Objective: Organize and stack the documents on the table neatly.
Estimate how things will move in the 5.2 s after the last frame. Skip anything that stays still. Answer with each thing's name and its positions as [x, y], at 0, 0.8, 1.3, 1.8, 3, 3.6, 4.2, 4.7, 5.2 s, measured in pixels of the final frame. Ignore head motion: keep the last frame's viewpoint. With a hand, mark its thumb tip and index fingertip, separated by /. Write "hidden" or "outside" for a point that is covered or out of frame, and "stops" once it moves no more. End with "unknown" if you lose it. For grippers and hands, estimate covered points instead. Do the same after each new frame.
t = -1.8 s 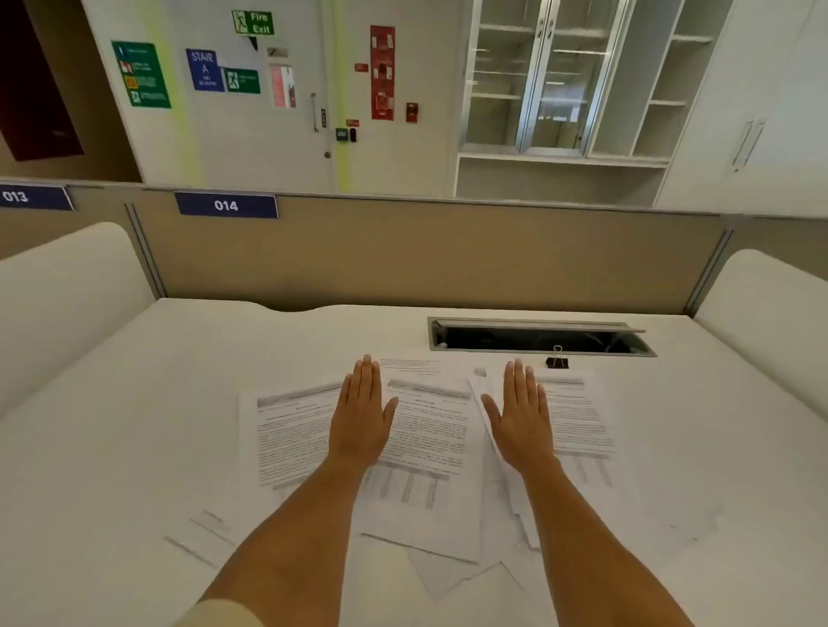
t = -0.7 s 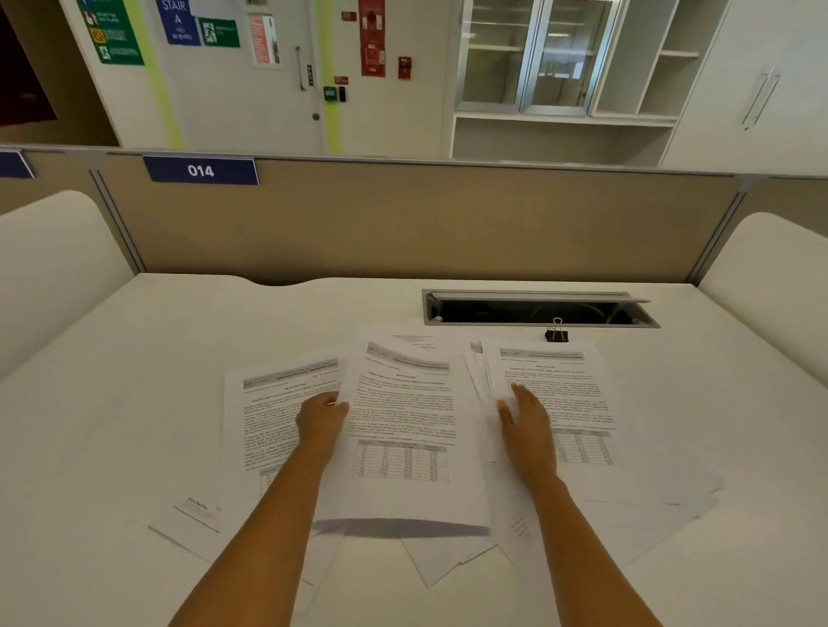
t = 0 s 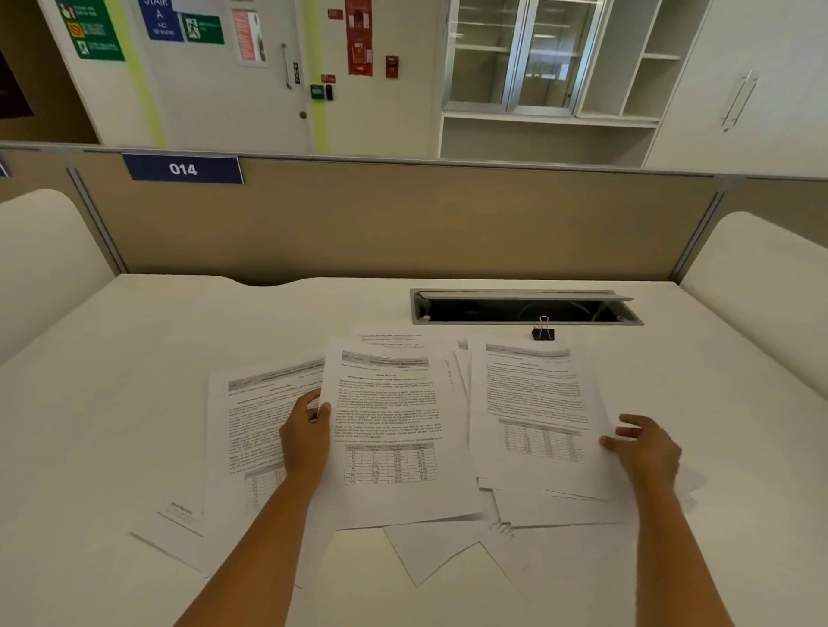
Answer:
stack of printed documents: [392, 429] [391, 441] [399, 436] [400, 439] [398, 438] [400, 439] [393, 436] [414, 378] [435, 365]
printed sheet with table: [538, 414] [406, 422] hidden hidden hidden hidden hidden hidden hidden
invoice sheet: hidden [541, 407] [541, 407] [547, 386] [395, 429] [397, 430] hidden hidden hidden
printed sheets with table: hidden hidden hidden [565, 485] [550, 432] [575, 345] [393, 433] hidden hidden
left hand: [325, 405]/[320, 392] [303, 385]/[322, 385] [330, 408]/[324, 387] [331, 411]/[323, 390] [330, 408]/[325, 388] [321, 396]/[322, 387] [328, 402]/[325, 390] [342, 356]/[341, 333] [382, 315]/[377, 298]
right hand: [602, 437]/[620, 422] [483, 412]/[483, 401] [588, 448]/[644, 453] [607, 408]/[617, 391] [588, 453]/[642, 450] [644, 360]/[659, 347] [462, 443]/[472, 413] [476, 387]/[494, 362] [488, 351]/[497, 335]

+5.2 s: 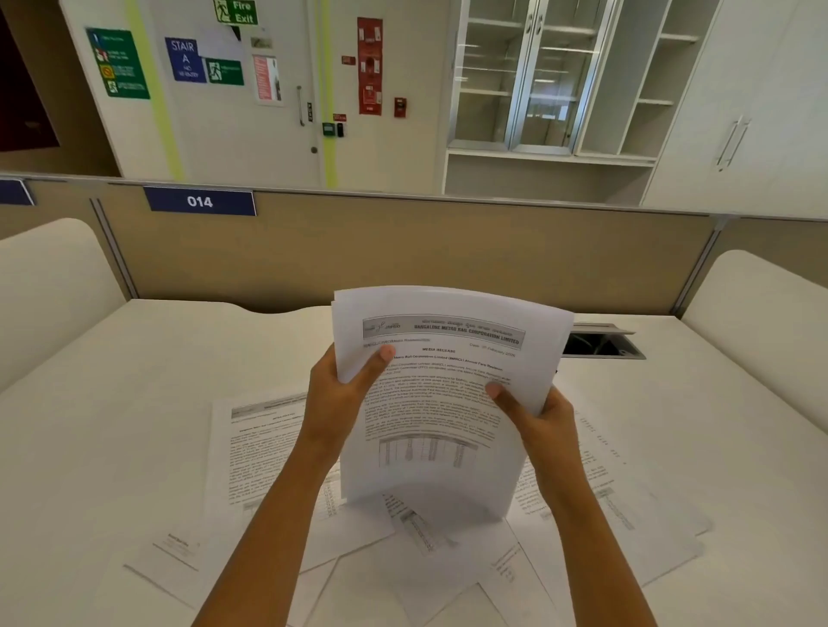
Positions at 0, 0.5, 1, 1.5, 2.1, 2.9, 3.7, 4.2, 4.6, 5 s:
stack of printed documents: [437, 398] [442, 403] [447, 388] [407, 340] [457, 362] [462, 379] [445, 418] [472, 421] [469, 428] [451, 477]
printed sheet with table: [261, 472] [261, 472] [261, 472] [261, 472] [261, 472] [261, 472] [261, 472] [290, 480] [272, 437] [397, 374]
left hand: [386, 347]/[381, 331] [354, 285]/[389, 302] [407, 384]/[403, 364] [380, 369]/[372, 360] [346, 379]/[334, 355] [350, 397]/[339, 388] [372, 413]/[374, 400] [254, 489]/[169, 481] [207, 416]/[195, 409] [353, 369]/[343, 366]
right hand: [490, 385]/[499, 369] [548, 304]/[534, 308] [481, 404]/[485, 392] [478, 414]/[479, 411] [510, 402]/[523, 394] [515, 416]/[524, 407] [500, 455]/[502, 440] [525, 461]/[529, 440] [524, 464]/[529, 447] [510, 473]/[509, 458]

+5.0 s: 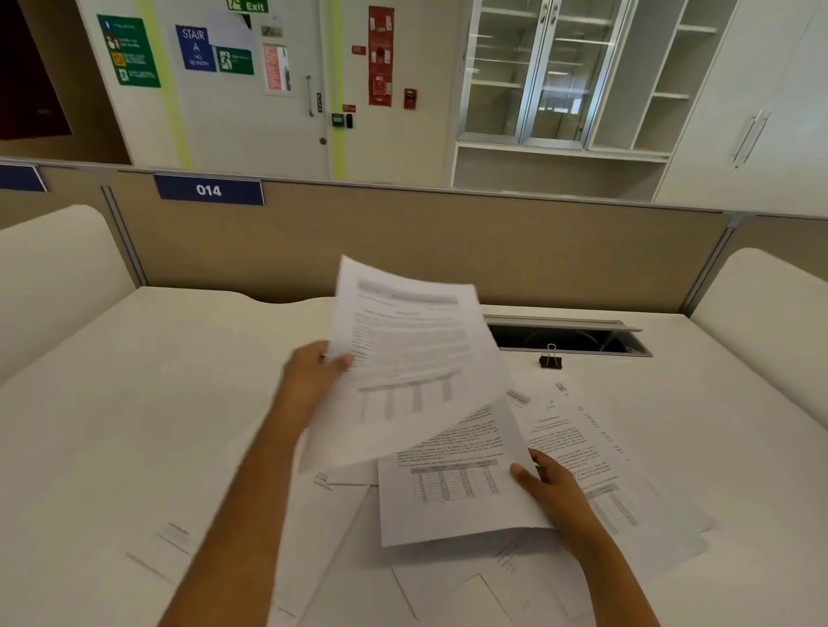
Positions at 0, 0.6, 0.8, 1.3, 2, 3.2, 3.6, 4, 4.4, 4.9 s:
stack of printed documents: [453, 468] [446, 455] [446, 455] [447, 454] [450, 454] [441, 452] [451, 455] [449, 388] [467, 385] [478, 389]
printed sheet with table: [401, 362] [446, 451] hidden hidden hidden hidden hidden hidden hidden hidden
printed text sheet: [418, 441] [418, 441] [418, 441] [367, 402] [380, 382] [442, 448] hidden hidden hidden hidden
left hand: [358, 359]/[348, 356] [370, 421]/[346, 402] [366, 435]/[324, 421] [361, 430]/[331, 423] [329, 363]/[327, 365] [384, 437]/[344, 426] [391, 443]/[371, 432] [398, 392]/[396, 374] [411, 360]/[395, 338] [385, 261]/[397, 308]
right hand: [512, 466]/[511, 452] [500, 468]/[504, 458] [501, 470]/[505, 459] [500, 470]/[505, 459] [500, 468]/[504, 459] [504, 459]/[511, 456] [502, 462]/[509, 449] [507, 424]/[509, 407] [501, 400]/[509, 378] [602, 296]/[565, 321]

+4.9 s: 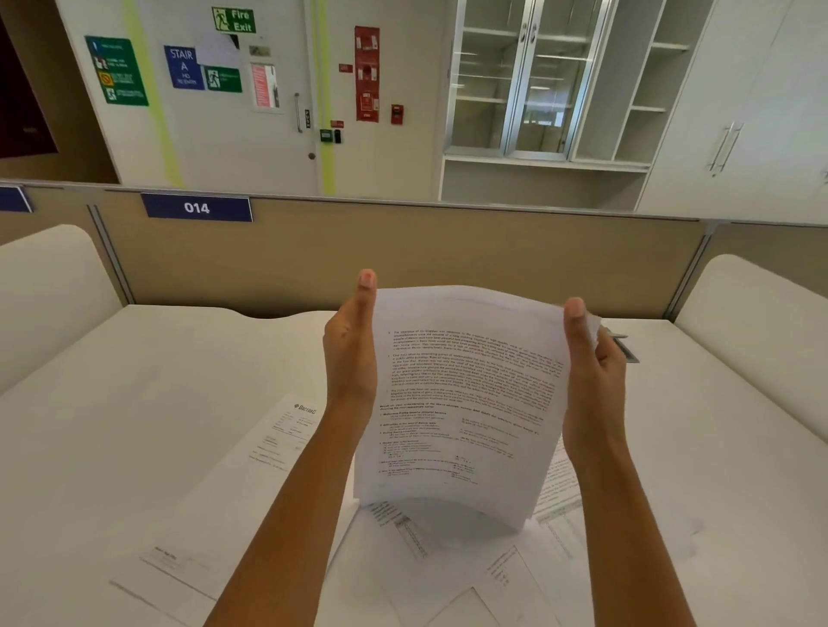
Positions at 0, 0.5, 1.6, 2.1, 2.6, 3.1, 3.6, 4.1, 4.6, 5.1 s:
stack of printed documents: [463, 401] [464, 407] [466, 392] [412, 338] [446, 447] [443, 454] [463, 399] [460, 397] [434, 393] [438, 424]
left hand: [369, 277]/[383, 322] [373, 283]/[386, 325] [424, 389]/[422, 367] [396, 367]/[384, 355] [347, 433]/[333, 415] [348, 437]/[343, 439] [376, 388]/[371, 379] [356, 394]/[350, 398] [404, 410]/[397, 396] [365, 408]/[363, 398]
right hand: [577, 307]/[546, 332] [569, 311]/[546, 338] [491, 408]/[499, 391] [507, 410]/[506, 393] [503, 450]/[521, 438] [517, 462]/[539, 443] [531, 412]/[538, 405] [525, 420]/[528, 412] [485, 436]/[501, 426] [491, 458]/[498, 440]

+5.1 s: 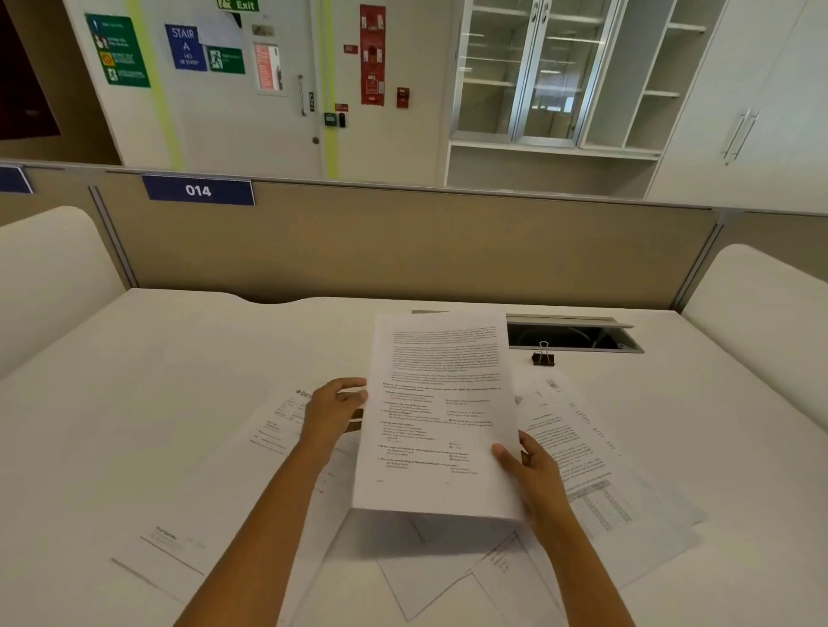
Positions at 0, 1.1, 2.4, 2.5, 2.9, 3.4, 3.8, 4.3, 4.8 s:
stack of printed documents: [440, 411] [447, 440] [376, 440] [376, 442] [377, 448] stops
invoice sheet: [239, 498] [318, 368] [377, 437] hidden hidden hidden hidden hidden hidden
printed sheets with table: [586, 481] [586, 481] [575, 492] [574, 494] [575, 495] [564, 492] [563, 498] [557, 500] [617, 342]
left hand: [367, 394]/[365, 384] [264, 339]/[262, 330] [322, 430]/[323, 421] [324, 430]/[324, 421] [324, 433]/[324, 426] [323, 434]/[325, 425] [323, 433]/[323, 426] [322, 433]/[316, 423] [320, 431]/[313, 418]
right hand: [493, 446]/[500, 428] [489, 463]/[492, 444] [591, 485]/[655, 471] [598, 491]/[658, 477] [606, 488]/[662, 468] [621, 501]/[639, 496] [607, 500]/[627, 477] [605, 504]/[610, 478] [688, 373]/[705, 360]

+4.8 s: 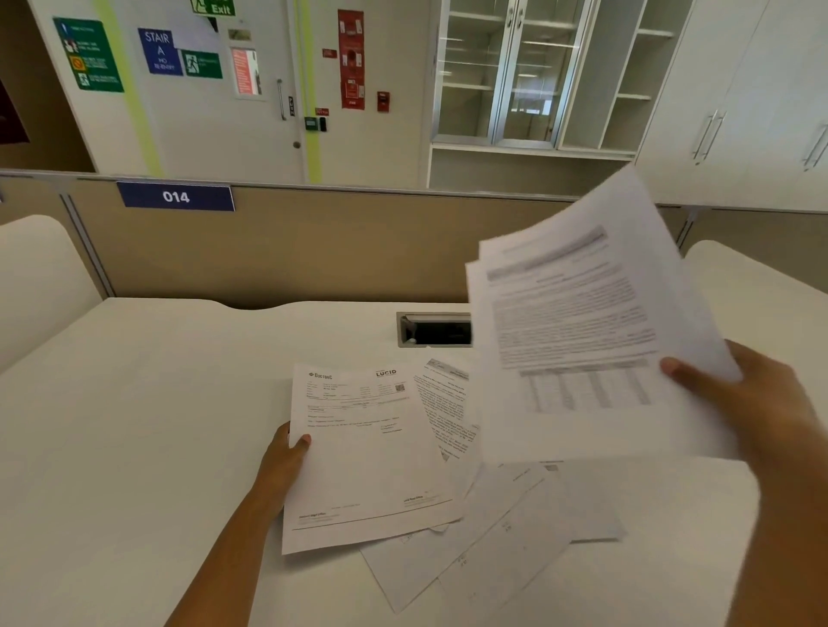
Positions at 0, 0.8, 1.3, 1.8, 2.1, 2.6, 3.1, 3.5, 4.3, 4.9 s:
stack of printed documents: [366, 452] [367, 454] [369, 455] [368, 453] [363, 464] [371, 458] [393, 417] [412, 378] [412, 392] [414, 387]
printed sheets with table: [589, 336] [366, 452] hidden hidden hidden hidden hidden hidden hidden hidden
printed sheet with table: [449, 414] [449, 414] [461, 414] [507, 369] [453, 320] [369, 456] hidden hidden hidden hidden
left hand: [306, 435]/[299, 423] [309, 436]/[306, 427] [309, 435]/[302, 425] [310, 435]/[304, 424] [311, 428]/[309, 421] [315, 429]/[307, 426] [331, 399]/[331, 382] [360, 362]/[353, 341] [320, 290]/[355, 313] [363, 345]/[364, 337]
right hand: [658, 363]/[674, 350] [455, 443]/[468, 430] [467, 437]/[471, 432] [557, 362]/[562, 339] [522, 345]/[529, 323] [429, 446]/[441, 415] [439, 409]/[446, 394] [455, 381]/[463, 362] [510, 295]/[494, 301] [493, 343]/[474, 334]

